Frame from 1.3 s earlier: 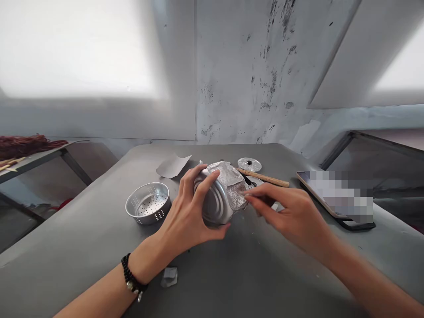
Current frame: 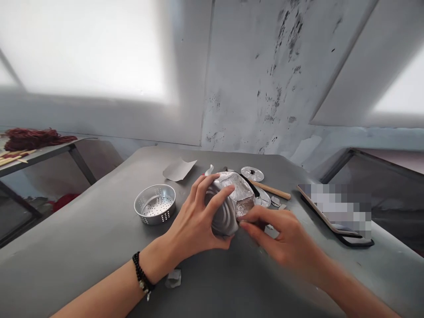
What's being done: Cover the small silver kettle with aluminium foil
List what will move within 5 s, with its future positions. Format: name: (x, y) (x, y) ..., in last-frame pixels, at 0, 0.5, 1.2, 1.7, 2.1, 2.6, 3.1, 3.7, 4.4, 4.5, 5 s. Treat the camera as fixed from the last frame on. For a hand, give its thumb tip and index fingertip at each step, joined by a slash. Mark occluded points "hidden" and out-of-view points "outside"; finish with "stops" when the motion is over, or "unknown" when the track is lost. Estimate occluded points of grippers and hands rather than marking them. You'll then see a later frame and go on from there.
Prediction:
small silver kettle: (230, 201) (232, 202) (223, 204) (220, 201) (222, 200) (220, 196) (221, 199) (222, 198) (219, 195) (221, 197) (224, 199)
small folded piece of foil: (238, 220) (249, 200) (235, 220) (237, 208) (239, 210) (240, 203) (232, 213) (232, 213) (241, 200) (253, 191) (236, 208)
left hand: (227, 230)/(236, 187) (226, 231)/(234, 187) (217, 232)/(228, 187) (213, 226)/(227, 184) (215, 225)/(226, 183) (213, 221)/(219, 184) (215, 222)/(220, 189) (216, 220)/(222, 188) (215, 220)/(218, 184) (214, 220)/(217, 183) (218, 220)/(226, 190)
right hand: (249, 216)/(252, 227) (247, 208)/(248, 217) (240, 224)/(238, 231) (242, 213)/(239, 213) (244, 210)/(245, 217) (242, 212)/(241, 220) (242, 212)/(239, 220) (241, 213)/(236, 220) (249, 205)/(246, 211) (258, 196)/(256, 201) (242, 213)/(237, 216)

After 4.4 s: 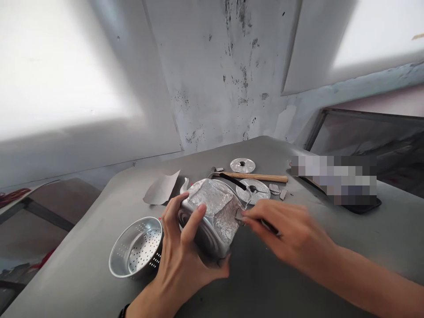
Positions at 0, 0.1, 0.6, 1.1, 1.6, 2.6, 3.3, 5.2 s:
small folded piece of foil: (240, 215) (250, 199) (236, 233) (227, 254) (240, 220) (221, 238) (235, 216) (233, 169)
left hand: (217, 244)/(206, 208) (217, 245)/(204, 208) (221, 245)/(216, 215) (221, 247)/(214, 216) (217, 247)/(193, 199) (210, 229)/(191, 190) (214, 235)/(195, 192) (183, 201)/(192, 194)
right hand: (251, 219)/(249, 228) (258, 204)/(257, 211) (246, 238)/(241, 244) (237, 261)/(233, 270) (254, 230)/(242, 229) (237, 252)/(225, 251) (247, 224)/(234, 222) (229, 170)/(233, 169)

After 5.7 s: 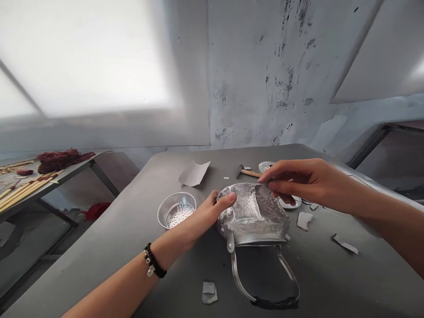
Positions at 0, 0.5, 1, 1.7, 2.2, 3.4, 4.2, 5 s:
small silver kettle: (252, 216) (253, 233) (253, 242) (260, 234) (259, 240) (258, 234) (255, 227) (254, 227)
small folded piece of foil: (266, 184) (270, 201) (264, 204) (257, 206) (247, 203) hidden (283, 152) (283, 162)
left hand: (232, 194)/(232, 192) (233, 195)/(241, 211) (234, 204)/(242, 211) (247, 244)/(242, 192) (238, 276)/(240, 191) (236, 268)/(241, 193) (235, 251)/(237, 190) (235, 249)/(234, 189)
right hand: (269, 186)/(260, 186) (277, 203)/(267, 199) (267, 207)/(265, 211) (260, 206)/(273, 212) (251, 204)/(256, 211) (245, 208)/(253, 219) (287, 143)/(278, 158) (263, 161)/(265, 170)

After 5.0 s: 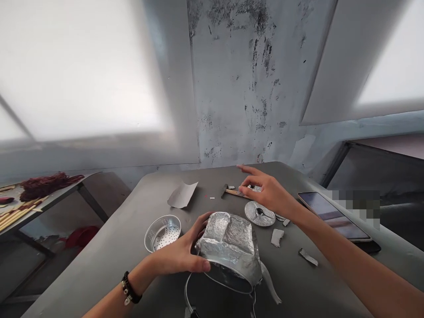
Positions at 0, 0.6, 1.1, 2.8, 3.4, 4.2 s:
small silver kettle: (230, 249) (231, 248) (230, 248) (245, 248) (240, 240) (241, 241)
small folded piece of foil: (254, 188) (247, 190) (246, 191) hidden (255, 208) hidden
left hand: (211, 271)/(216, 213) (212, 267)/(216, 212) (213, 269)/(215, 212) (241, 279)/(245, 214) (239, 281)/(249, 204) (250, 271)/(246, 212)
right hand: (239, 188)/(242, 195) (244, 176)/(240, 182) (249, 177)/(261, 202) unknown

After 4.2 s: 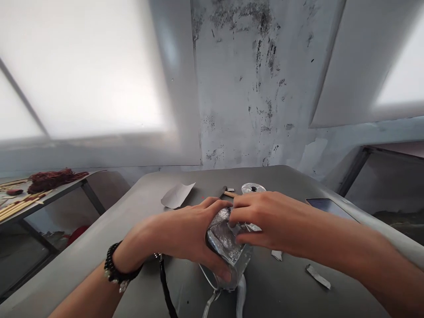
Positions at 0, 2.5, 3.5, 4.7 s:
left hand: (234, 285)/(239, 214) (234, 283)/(236, 228) (234, 288)/(238, 218) (238, 293)/(236, 211)
right hand: (242, 236)/(239, 235) (236, 274)/(239, 266) (234, 238)/(236, 245) (241, 232)/(230, 221)

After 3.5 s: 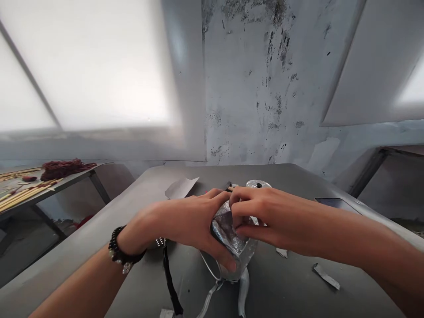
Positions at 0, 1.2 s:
right hand: (238, 229)/(239, 237) (245, 224)/(234, 213)

